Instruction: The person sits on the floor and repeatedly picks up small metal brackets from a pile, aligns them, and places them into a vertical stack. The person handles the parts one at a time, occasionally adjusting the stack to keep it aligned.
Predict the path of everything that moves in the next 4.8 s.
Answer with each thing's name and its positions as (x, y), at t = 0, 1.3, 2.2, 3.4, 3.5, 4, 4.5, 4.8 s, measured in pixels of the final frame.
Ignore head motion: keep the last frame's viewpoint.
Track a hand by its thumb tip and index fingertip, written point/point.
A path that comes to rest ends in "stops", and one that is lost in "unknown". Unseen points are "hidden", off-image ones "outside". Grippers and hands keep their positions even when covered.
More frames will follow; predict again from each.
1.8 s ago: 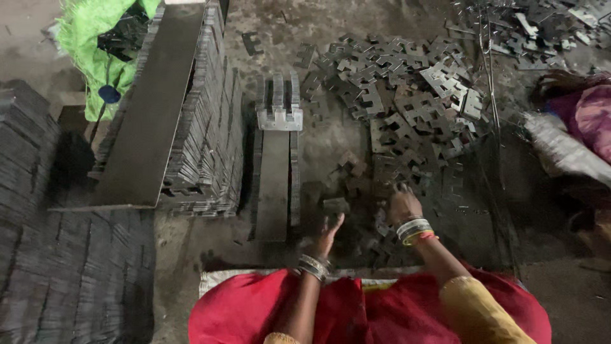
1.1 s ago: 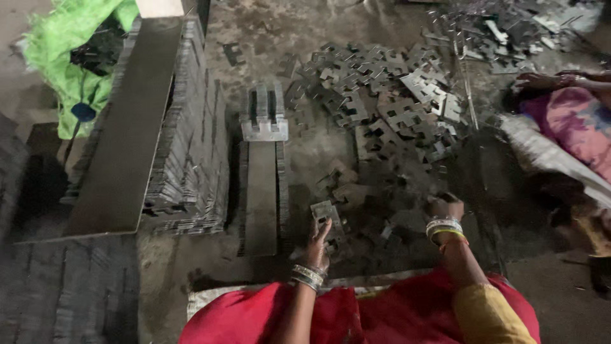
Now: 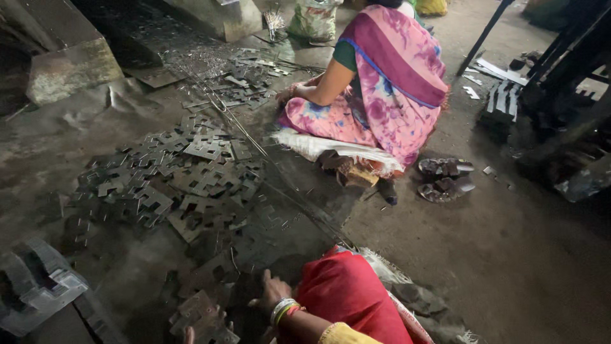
bunch of E-shaped metal plates: (203, 320) (198, 337) (194, 341) (195, 330) (196, 326) (176, 338) (177, 340) (173, 343)
left hand: (181, 328)/(189, 317) (181, 332)/(194, 319) (179, 333)/(191, 321) (178, 335)/(167, 324) (180, 333)/(168, 322) outside/(148, 341) outside/(141, 341) outside/(146, 337)
right hand: (255, 303)/(270, 277) (268, 297)/(277, 272) (251, 319)/(256, 295) (199, 282)/(195, 268) (196, 286)/(193, 276) (201, 283)/(199, 267) (244, 305)/(230, 297) (247, 311)/(226, 303)

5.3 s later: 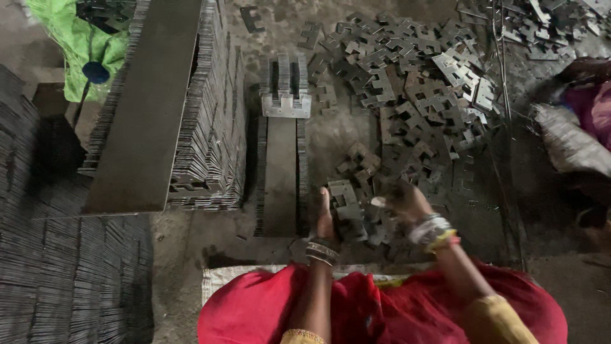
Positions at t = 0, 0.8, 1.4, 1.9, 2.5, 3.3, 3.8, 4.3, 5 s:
left hand: (320, 192)/(331, 187) (312, 200)/(324, 187) (317, 193)/(320, 186) (327, 195)/(342, 191) (329, 199)/(331, 192) (339, 200)/(343, 195) (342, 196)/(345, 192) (337, 203)/(336, 189) (339, 200)/(351, 191)
right hand: (387, 204)/(387, 195) (361, 195)/(367, 189) (379, 245)/(382, 220) (402, 209)/(404, 201) (436, 201)/(426, 177) (406, 189)/(416, 179) (399, 167)/(414, 161) (411, 198)/(415, 191) (399, 172)/(404, 164)

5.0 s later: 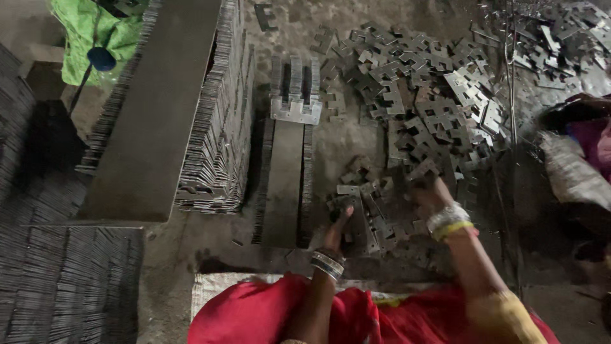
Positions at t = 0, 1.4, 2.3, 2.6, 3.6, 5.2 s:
left hand: (341, 215)/(352, 207) (339, 213)/(347, 207) (347, 219)/(352, 207) (346, 212)/(350, 210) (343, 215)/(351, 207) (332, 209)/(341, 204)
right hand: (405, 193)/(410, 185) (393, 199)/(372, 194) (432, 230)/(421, 214) (415, 206)/(411, 195) (423, 221)/(423, 213) (398, 209)/(385, 199)

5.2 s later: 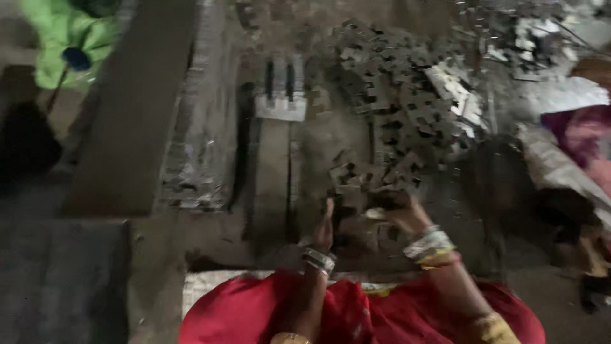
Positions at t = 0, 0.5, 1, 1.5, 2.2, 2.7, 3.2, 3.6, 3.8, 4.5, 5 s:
bunch of E-shaped metal plates: (349, 215) (347, 224) (314, 209) (313, 238) (285, 233) (285, 231) (278, 235) (290, 220) (288, 186) (292, 115) (299, 110)
short flat metal strip: (272, 179) (272, 179) (272, 179) (272, 179) (272, 179) (272, 179) (272, 179) (272, 179) (285, 200) (284, 184) (282, 196)
left hand: (322, 206)/(330, 200) (328, 214)/(342, 206) (334, 211)/(321, 188) (294, 239)/(302, 221) (245, 185)/(254, 190) (245, 183)/(255, 180) (251, 182)/(261, 184) (284, 209)/(274, 203) (300, 248)/(289, 238) (311, 238)/(298, 223) (278, 92)/(259, 89)
right hand: (386, 204)/(372, 194) (384, 261)/(374, 250) (388, 247)/(399, 218) (315, 241)/(320, 212) (298, 239)/(303, 203) (293, 237)/(305, 200) (286, 249)/(305, 201) (300, 225)/(298, 197) (296, 196)/(295, 170) (295, 129)/(328, 94) (301, 139)/(329, 105)

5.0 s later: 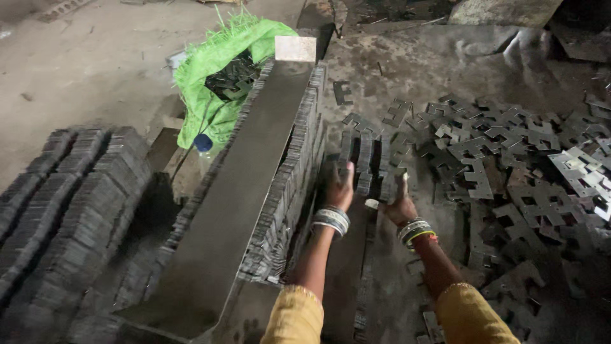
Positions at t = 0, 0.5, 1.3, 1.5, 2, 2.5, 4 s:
bunch of E-shaped metal plates: (370, 182) (365, 182) (356, 204) stops
left hand: (350, 164)/(333, 157) (344, 164)/(337, 156) (398, 226)/(370, 191) (418, 312)/(400, 283) outside/(418, 338) (408, 313)/(401, 317) (383, 285)/(396, 290)
right hand: (370, 205)/(404, 173) (367, 198)/(386, 167) (450, 282)/(461, 248) outside/(542, 322) outside outside/(451, 336) (456, 298)/(450, 265)

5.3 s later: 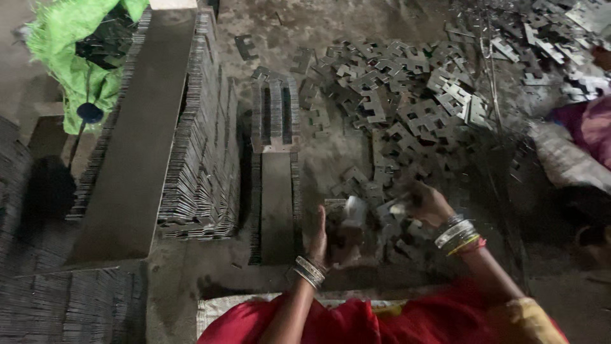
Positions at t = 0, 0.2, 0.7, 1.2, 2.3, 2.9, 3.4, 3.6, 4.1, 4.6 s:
bunch of E-shaped metal plates: (344, 232) (346, 243) (345, 236) (348, 245) (344, 240) (339, 230) stops
left hand: (317, 214)/(328, 208) (331, 214)/(344, 213) (327, 212)/(331, 208) (335, 221)/(326, 208) (323, 218)/(325, 210) (314, 211)/(339, 211) (314, 215)/(316, 210) (318, 212)/(320, 207) (314, 212)/(316, 204) (298, 220)/(307, 210)
right hand: (405, 208)/(406, 195) (431, 216)/(437, 218) (410, 256)/(402, 228) (410, 250)/(414, 235) (390, 220)/(392, 194) (362, 213)/(369, 201) (365, 213)/(370, 206) (376, 210)/(379, 209) (373, 224)/(374, 205) (362, 203)/(367, 184)

